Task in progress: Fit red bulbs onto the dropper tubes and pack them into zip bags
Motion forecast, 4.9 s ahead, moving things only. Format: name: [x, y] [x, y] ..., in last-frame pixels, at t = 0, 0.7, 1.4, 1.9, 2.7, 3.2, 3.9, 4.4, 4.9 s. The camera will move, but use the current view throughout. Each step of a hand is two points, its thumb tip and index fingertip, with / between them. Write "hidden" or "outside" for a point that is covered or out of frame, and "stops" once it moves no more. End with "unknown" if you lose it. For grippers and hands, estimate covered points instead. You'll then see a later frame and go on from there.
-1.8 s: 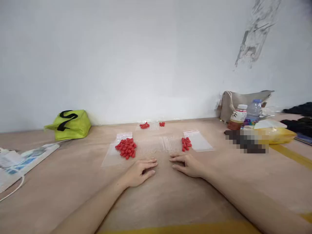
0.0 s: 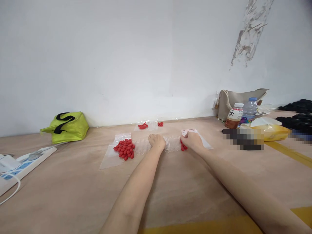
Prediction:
red rubber bulb: hidden [167, 150] [162, 154] [162, 154] [164, 154] [165, 155] [165, 159] [168, 154] [169, 157]
clear dropper tube: hidden [151, 153] [156, 153] [155, 154] [157, 154] [158, 156] stops
left hand: [163, 140]/[161, 139] [146, 154]/[151, 154] [152, 156]/[155, 154] [152, 156]/[155, 155] [153, 158]/[157, 157] [154, 159]/[158, 158] [157, 160]/[160, 160] [154, 158]/[157, 156] [155, 159]/[156, 159]

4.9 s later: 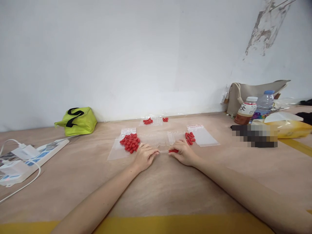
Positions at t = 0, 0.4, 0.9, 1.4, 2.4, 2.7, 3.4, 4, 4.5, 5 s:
red rubber bulb: [174, 151] [173, 150] [173, 151] [172, 150] [182, 126] [180, 131] stops
clear dropper tube: [163, 151] [164, 152] [163, 152] [163, 151] [184, 136] [183, 139] stops
red rubber bulb: hidden hidden hidden hidden hidden hidden hidden hidden [192, 133] [171, 141]
left hand: [159, 153]/[160, 153] [160, 153]/[161, 153] [160, 154]/[161, 154] [159, 152]/[161, 153] [160, 152]/[162, 152] [160, 153]/[162, 153] [159, 150]/[158, 152] [171, 135]/[166, 136] [171, 133]/[168, 134] [154, 146]/[157, 145]
right hand: [170, 154]/[170, 154] [169, 153]/[169, 153] [169, 154]/[169, 153] [169, 153]/[168, 151] [182, 130]/[185, 124] [181, 134]/[183, 128] [191, 137]/[191, 137] [195, 141]/[191, 140] [193, 136]/[192, 135] [172, 142]/[170, 142]

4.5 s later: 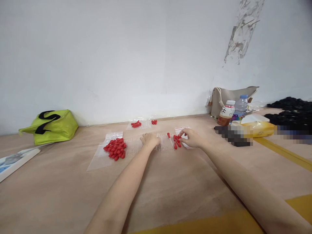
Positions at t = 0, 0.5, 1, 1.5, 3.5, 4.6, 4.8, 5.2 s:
red rubber bulb: [179, 136] [159, 146] [157, 152] [157, 152] [174, 124] [169, 134] stops
clear dropper tube: hidden [145, 148] [149, 153] [151, 153] [175, 134] [172, 142] stops
left hand: [159, 137]/[156, 138] [140, 152]/[144, 151] [143, 155]/[147, 154] [144, 156]/[149, 154] [148, 159]/[151, 153] [150, 147]/[150, 149] [157, 139]/[157, 140] [162, 139]/[158, 137]
right hand: [181, 139]/[180, 138] [159, 147]/[157, 147] [157, 154]/[153, 152] [156, 156]/[154, 154] [172, 127]/[171, 129] [179, 137]/[182, 139] [178, 137]/[181, 139] [180, 137]/[181, 141]

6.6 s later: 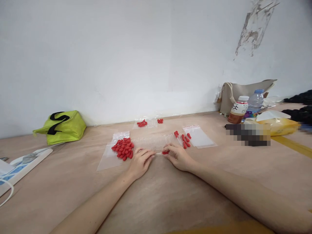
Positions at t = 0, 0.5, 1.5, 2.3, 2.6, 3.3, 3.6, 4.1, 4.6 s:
red rubber bulb: [165, 152] [165, 154] [167, 158] [174, 129] [181, 126] [181, 132] stops
clear dropper tube: [157, 154] [159, 155] [160, 159] [168, 142] [183, 135] [182, 141] stops
red rubber bulb: hidden hidden hidden hidden hidden [189, 135] [188, 137] [178, 137] [181, 136]
left hand: [153, 156]/[157, 155] [153, 157]/[158, 155] [155, 159]/[161, 158] [157, 156]/[160, 150] [160, 159]/[162, 158] [159, 160]/[158, 162] [159, 155]/[158, 154] [168, 137]/[165, 133] [167, 140]/[165, 140]
right hand: [168, 155]/[163, 154] [165, 155]/[162, 156] [164, 160]/[164, 159] [173, 131]/[173, 129] [180, 126]/[179, 125] [189, 132]/[192, 133] [188, 135]/[193, 139] [178, 138]/[181, 139] [183, 138]/[179, 134]

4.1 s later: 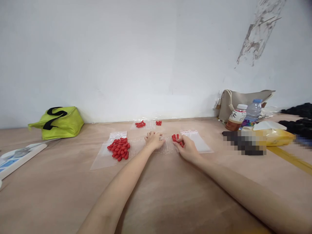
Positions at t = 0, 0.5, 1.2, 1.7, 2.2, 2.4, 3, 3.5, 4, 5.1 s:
red rubber bulb: [175, 141] [178, 140] [171, 163] [171, 152] [168, 159] [167, 158] [168, 161] [169, 165] [171, 166] [181, 125]
clear dropper tube: hidden hidden [164, 152] [154, 159] [155, 158] [157, 159] [161, 161] [162, 165] [163, 166] [179, 136]
left hand: [165, 140]/[162, 136] [164, 143]/[162, 142] [163, 155]/[161, 161] [149, 161]/[151, 163] [150, 162]/[154, 160] [151, 162]/[155, 161] [152, 164]/[160, 159] [153, 167]/[161, 163] [155, 169]/[162, 165] [155, 163]/[157, 158]
right hand: [175, 142]/[178, 143] [180, 143]/[177, 138] [170, 167]/[168, 165] [170, 155]/[170, 153] [167, 162]/[164, 156] [166, 160]/[163, 159] [166, 163]/[164, 163] [169, 166]/[165, 165] [168, 168]/[168, 167] [179, 126]/[180, 123]

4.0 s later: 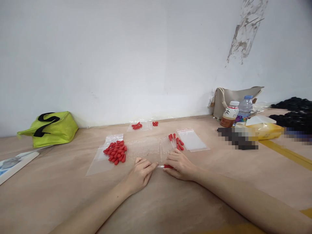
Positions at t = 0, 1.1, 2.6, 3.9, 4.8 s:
red rubber bulb: [168, 166] [176, 124] [172, 135] stops
clear dropper tube: [160, 166] [175, 135] [175, 142] stops
red rubber bulb: hidden hidden [184, 139] [166, 157] [164, 164]
left hand: [152, 170]/[159, 166] [152, 164]/[154, 159] [163, 152]/[159, 155] [151, 163]/[150, 166] [154, 166]/[155, 170]
right hand: [165, 168]/[165, 168] [175, 126]/[176, 122] [184, 138]/[186, 141] [168, 161]/[167, 160] [164, 165]/[161, 165]

